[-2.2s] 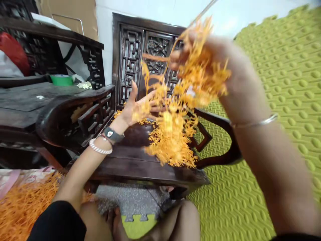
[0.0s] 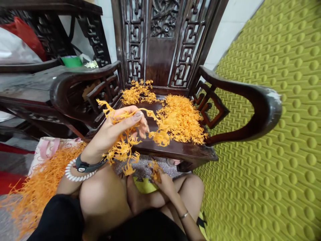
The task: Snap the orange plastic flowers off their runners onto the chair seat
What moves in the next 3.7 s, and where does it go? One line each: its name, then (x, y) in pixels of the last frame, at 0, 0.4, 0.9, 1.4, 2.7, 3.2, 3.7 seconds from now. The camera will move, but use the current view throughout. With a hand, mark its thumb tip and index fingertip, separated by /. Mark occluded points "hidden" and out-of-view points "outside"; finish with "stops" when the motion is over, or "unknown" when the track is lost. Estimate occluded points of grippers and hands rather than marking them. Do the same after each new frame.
orange plastic flower runner: (128, 131) (157, 154) (177, 161) (180, 161) (187, 186) (180, 175) (157, 146)
tangled bunch of orange flower runners: (155, 171) (159, 178) stops
left hand: (142, 114)/(145, 124) (162, 151)/(169, 151) (167, 187)/(182, 166) (179, 150)/(172, 158) (177, 185)/(155, 199) (174, 175)/(164, 201) (165, 148)/(158, 163)
right hand: (154, 179)/(154, 170) (182, 192)/(170, 150) (192, 157)/(191, 156) unknown

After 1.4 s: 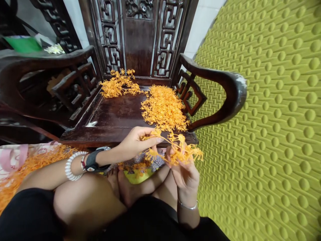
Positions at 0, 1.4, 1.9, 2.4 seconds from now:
orange plastic flower runner: (166, 149) (172, 171) (166, 162) (141, 137)
left hand: (164, 139)/(158, 147) (163, 172)/(143, 189) (159, 163)/(152, 189) (149, 139)/(144, 154)

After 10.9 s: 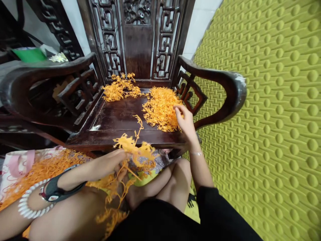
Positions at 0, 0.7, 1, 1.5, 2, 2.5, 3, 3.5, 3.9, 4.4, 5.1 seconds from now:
orange plastic flower runner: hidden (149, 153) (145, 153) (151, 161) (156, 157) (155, 165) (164, 182) (151, 164) (145, 168) (152, 178) (155, 170)
right hand: (178, 111)/(173, 113) (225, 151)/(221, 150) (232, 146)/(226, 146) (161, 159)/(158, 150) (174, 143)/(174, 141) (235, 153)/(212, 157) unknown

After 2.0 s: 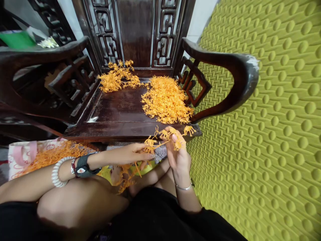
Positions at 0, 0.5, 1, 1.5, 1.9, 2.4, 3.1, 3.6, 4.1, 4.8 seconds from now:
orange plastic flower runner: (153, 149) (151, 156) (160, 174) (147, 156) (142, 159) (148, 170) (152, 162) (154, 163) (156, 165) (168, 158)
left hand: (156, 155)/(152, 161) (157, 153)/(144, 165) (159, 174)/(141, 188) (149, 158)/(140, 172) (149, 156)/(155, 160) (154, 175)/(142, 179) (157, 163)/(144, 174) (148, 166)/(138, 179) (156, 166)/(157, 158) (173, 157)/(160, 164)
right hand: (172, 134)/(173, 133) (238, 145)/(212, 149) unknown

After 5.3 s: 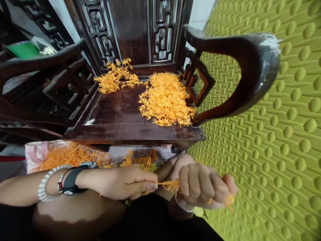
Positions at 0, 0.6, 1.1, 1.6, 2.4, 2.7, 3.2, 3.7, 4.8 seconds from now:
orange plastic flower runner: (160, 183) (138, 148) (143, 137) (153, 139) (168, 165) (156, 173) (147, 156) (140, 156) (91, 193)
left hand: (158, 185)/(143, 195) (132, 151)/(131, 162) (139, 138)/(138, 150) (149, 146)/(148, 155) (164, 168)/(153, 176) (157, 170)/(142, 177) (148, 139)/(143, 155) (139, 145)/(132, 160) (120, 177)/(102, 189)
right hand: (230, 177)/(215, 201) (217, 138)/(206, 154) (176, 105)/(174, 105) (150, 142)/(154, 127) (210, 155)/(200, 157) unknown

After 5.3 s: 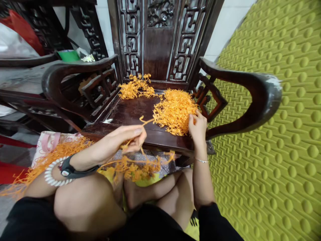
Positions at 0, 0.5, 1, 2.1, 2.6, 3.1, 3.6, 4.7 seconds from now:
orange plastic flower runner: (138, 151) (153, 151) (151, 156) (202, 204) (203, 179) (214, 194) (183, 158) (238, 190)
left hand: (145, 129)/(139, 144) (162, 119)/(165, 127) (160, 111)/(169, 116) (148, 180)/(145, 177) (161, 153)/(167, 129) (154, 169)/(145, 163) (179, 172)/(170, 166) (162, 164)/(142, 168)
right hand: (190, 115)/(187, 114) (207, 169)/(165, 131) (155, 190)/(141, 152) (232, 213)/(191, 194) (203, 174)/(189, 184) (229, 177)/(210, 172) (183, 162)/(175, 162) outside/(269, 222)

